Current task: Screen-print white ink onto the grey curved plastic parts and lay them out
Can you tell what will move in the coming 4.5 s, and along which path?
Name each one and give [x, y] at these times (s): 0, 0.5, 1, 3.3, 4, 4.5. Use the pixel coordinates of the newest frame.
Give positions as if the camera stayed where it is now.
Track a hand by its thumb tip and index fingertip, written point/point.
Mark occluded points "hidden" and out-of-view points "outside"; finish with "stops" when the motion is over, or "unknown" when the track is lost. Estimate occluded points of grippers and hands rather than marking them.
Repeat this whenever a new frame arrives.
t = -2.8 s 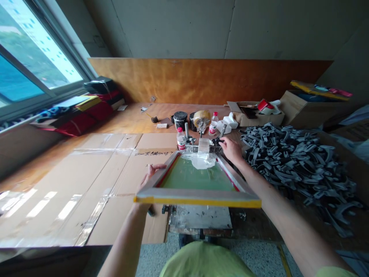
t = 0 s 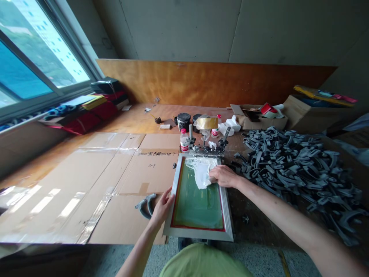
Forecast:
aluminium screen-printing frame with green mesh: [199, 195] [200, 195] [205, 153] [200, 195] [199, 194] [201, 187]
small ink-covered squeegee: [212, 176] [207, 164] [207, 141] [205, 160] [206, 180] [206, 151]
left hand: [174, 194]/[172, 189] [173, 193]/[171, 187] [162, 148]/[172, 153] [174, 196]/[170, 189] [173, 196]/[172, 193] [161, 172]/[169, 174]
right hand: [215, 177]/[212, 180] [207, 170]/[202, 163] [220, 171]/[220, 169] [208, 162]/[205, 158] [213, 180]/[207, 183] [216, 151]/[215, 142]

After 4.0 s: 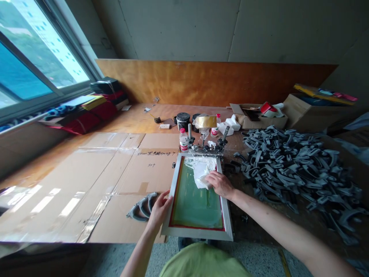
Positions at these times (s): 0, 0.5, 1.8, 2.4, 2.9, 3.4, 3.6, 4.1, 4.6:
aluminium screen-printing frame with green mesh: [198, 194] [199, 187] [202, 144] [202, 144] [199, 193] [198, 194] [199, 194] [199, 194] [205, 158]
small ink-covered squeegee: [205, 179] [205, 151] [205, 151] [205, 151] [205, 151] [205, 177] [210, 176] [206, 164] [207, 143]
grey curved plastic part: hidden hidden [248, 175] [205, 180] hidden hidden hidden hidden [128, 135]
left hand: [172, 196]/[171, 192] [159, 171]/[167, 174] [130, 222]/[134, 232] [154, 154]/[159, 159] [166, 187]/[169, 183] [171, 195]/[171, 190] [172, 195]/[171, 191] [171, 194]/[170, 189] [158, 149]/[167, 154]
right hand: [212, 179]/[206, 182] [215, 150]/[214, 142] [247, 176]/[251, 180] [212, 181]/[206, 180] [222, 159]/[219, 150] [212, 176]/[208, 179] [214, 178]/[210, 182] [208, 168]/[202, 161] [223, 164]/[223, 165]

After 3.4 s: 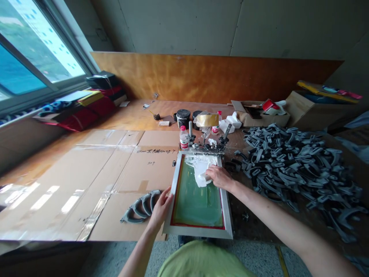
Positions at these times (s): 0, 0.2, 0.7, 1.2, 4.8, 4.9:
aluminium screen-printing frame with green mesh: [199, 192] [200, 192] [200, 193] [207, 157] [207, 147] [207, 147]
small ink-covered squeegee: [206, 175] [211, 174] [207, 163] [209, 143] stops
left hand: [172, 194]/[171, 188] [173, 194]/[172, 189] [172, 193]/[171, 188] [158, 147]/[168, 152] [151, 156]/[148, 154] [151, 158]/[148, 157]
right hand: [214, 175]/[209, 178] [215, 176]/[211, 180] [209, 167]/[203, 160] [225, 162]/[224, 163] [205, 179]/[205, 176] [207, 179]/[205, 177]

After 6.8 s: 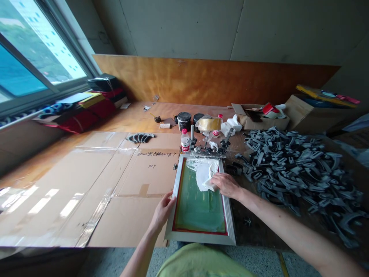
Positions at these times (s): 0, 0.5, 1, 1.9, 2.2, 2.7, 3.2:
aluminium screen-printing frame with green mesh: [201, 198] [201, 198] [204, 180] [191, 147] [191, 147] [205, 146] [204, 188]
small ink-covered squeegee: [209, 183] [210, 188] [210, 151] stops
grey curved plastic part: hidden hidden hidden [263, 183] [252, 185] [209, 180] hidden
left hand: [175, 197]/[175, 194] [176, 196]/[176, 195] [162, 169]/[170, 169] [159, 196]/[153, 209] unknown
right hand: [219, 183]/[213, 186] [214, 186]/[207, 185] [230, 154]/[228, 152] [267, 189]/[261, 187] [251, 186]/[247, 179] [213, 182]/[210, 183] unknown

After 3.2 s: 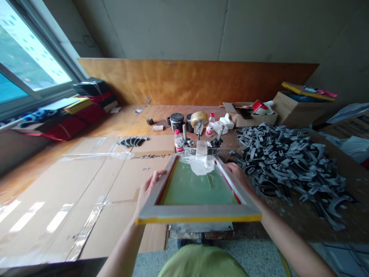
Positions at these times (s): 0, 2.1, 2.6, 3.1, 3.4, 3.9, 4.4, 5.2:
aluminium screen-printing frame with green mesh: [198, 185] [199, 145] [199, 145] [199, 145] [199, 145] [198, 191] [196, 195] [197, 196]
small ink-covered squeegee: [202, 149] [202, 149] [202, 149] [202, 149] [202, 149] [202, 149] [200, 166] [203, 169]
grey curved plastic part: hidden [203, 177] [173, 193] [141, 210] stops
grey curved plastic part: hidden hidden [259, 191] [256, 189] [201, 180] hidden hidden hidden
left hand: [159, 175]/[165, 175] [181, 175]/[185, 178] unknown

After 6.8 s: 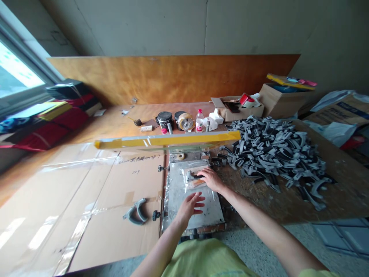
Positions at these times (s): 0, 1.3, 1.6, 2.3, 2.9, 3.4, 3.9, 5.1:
aluminium screen-printing frame with green mesh: [176, 142] [176, 142] [176, 142] [189, 183] [191, 194] [190, 194] [189, 186] [191, 145]
small ink-covered squeegee: [189, 144] [189, 144] [189, 144] [189, 144] [190, 170] [190, 176] [191, 146] hidden
grey curved plastic part: [195, 175] [123, 224] hidden hidden [122, 222] stops
grey curved plastic part: hidden [248, 169] [214, 172] hidden hidden hidden hidden hidden
left hand: [200, 191]/[202, 194] [129, 223]/[132, 233] unknown
right hand: [200, 179]/[196, 177] [248, 172]/[250, 169] [213, 173]/[213, 171] unknown

